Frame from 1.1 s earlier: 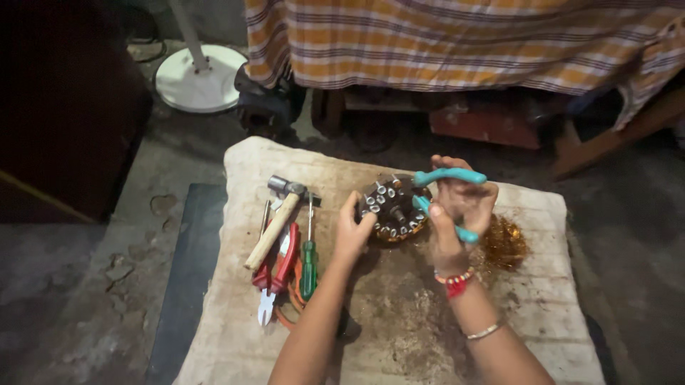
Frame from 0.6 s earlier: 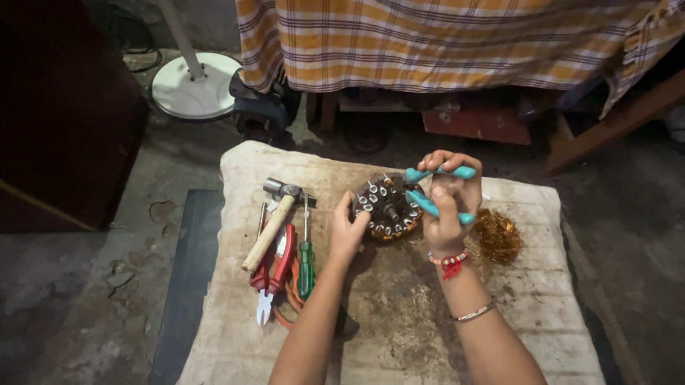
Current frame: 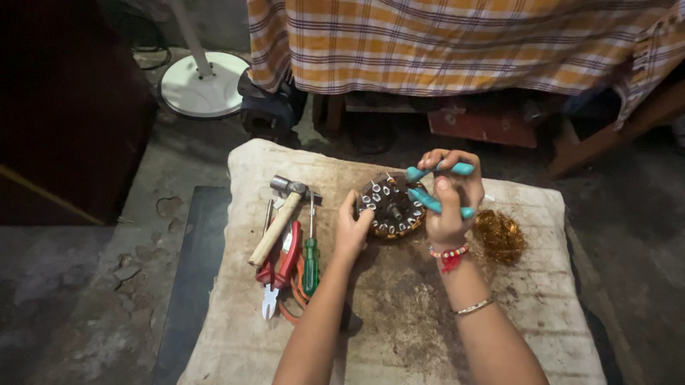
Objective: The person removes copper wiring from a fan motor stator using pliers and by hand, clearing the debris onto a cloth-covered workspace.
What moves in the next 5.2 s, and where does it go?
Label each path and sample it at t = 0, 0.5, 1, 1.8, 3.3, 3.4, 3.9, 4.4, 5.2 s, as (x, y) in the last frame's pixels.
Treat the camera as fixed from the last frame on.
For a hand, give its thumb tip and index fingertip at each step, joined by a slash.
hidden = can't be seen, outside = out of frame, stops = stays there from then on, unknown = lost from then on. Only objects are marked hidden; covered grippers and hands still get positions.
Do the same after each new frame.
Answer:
teal-handled pliers: (424, 186) (428, 177) (452, 157) (451, 154) (445, 177) (443, 177) (448, 171) (437, 187) (452, 165)
left hand: (369, 209)/(365, 190) (373, 206)/(359, 188) (381, 212)/(375, 202) (379, 209)/(372, 206) (378, 210)/(370, 209) (379, 211)/(371, 208) (379, 209)/(372, 206) (380, 208)/(371, 207) (377, 213)/(375, 203)
right hand: (439, 184)/(444, 163) (446, 148)/(445, 150) (512, 104)/(487, 114) (505, 116)/(492, 124) (490, 166)/(471, 150) (487, 167)/(470, 144) (472, 179)/(483, 128) (435, 215)/(468, 156) (479, 134)/(490, 136)

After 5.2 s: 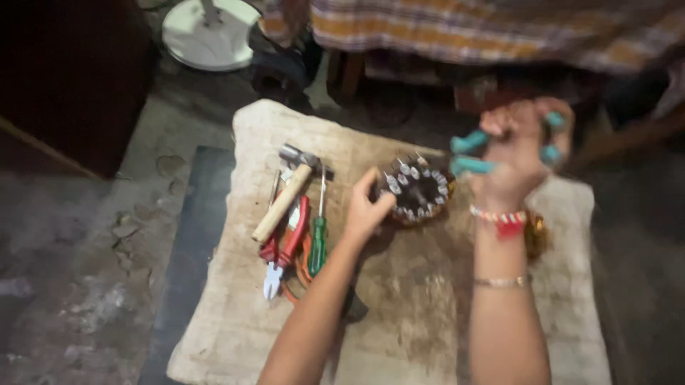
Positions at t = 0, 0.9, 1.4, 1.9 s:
teal-handled pliers: (485, 151) (497, 163) (483, 156) (466, 172)
right hand: (522, 117)/(534, 120) (576, 149)/(553, 128) (552, 150)/(547, 105) (484, 179)/(545, 151)

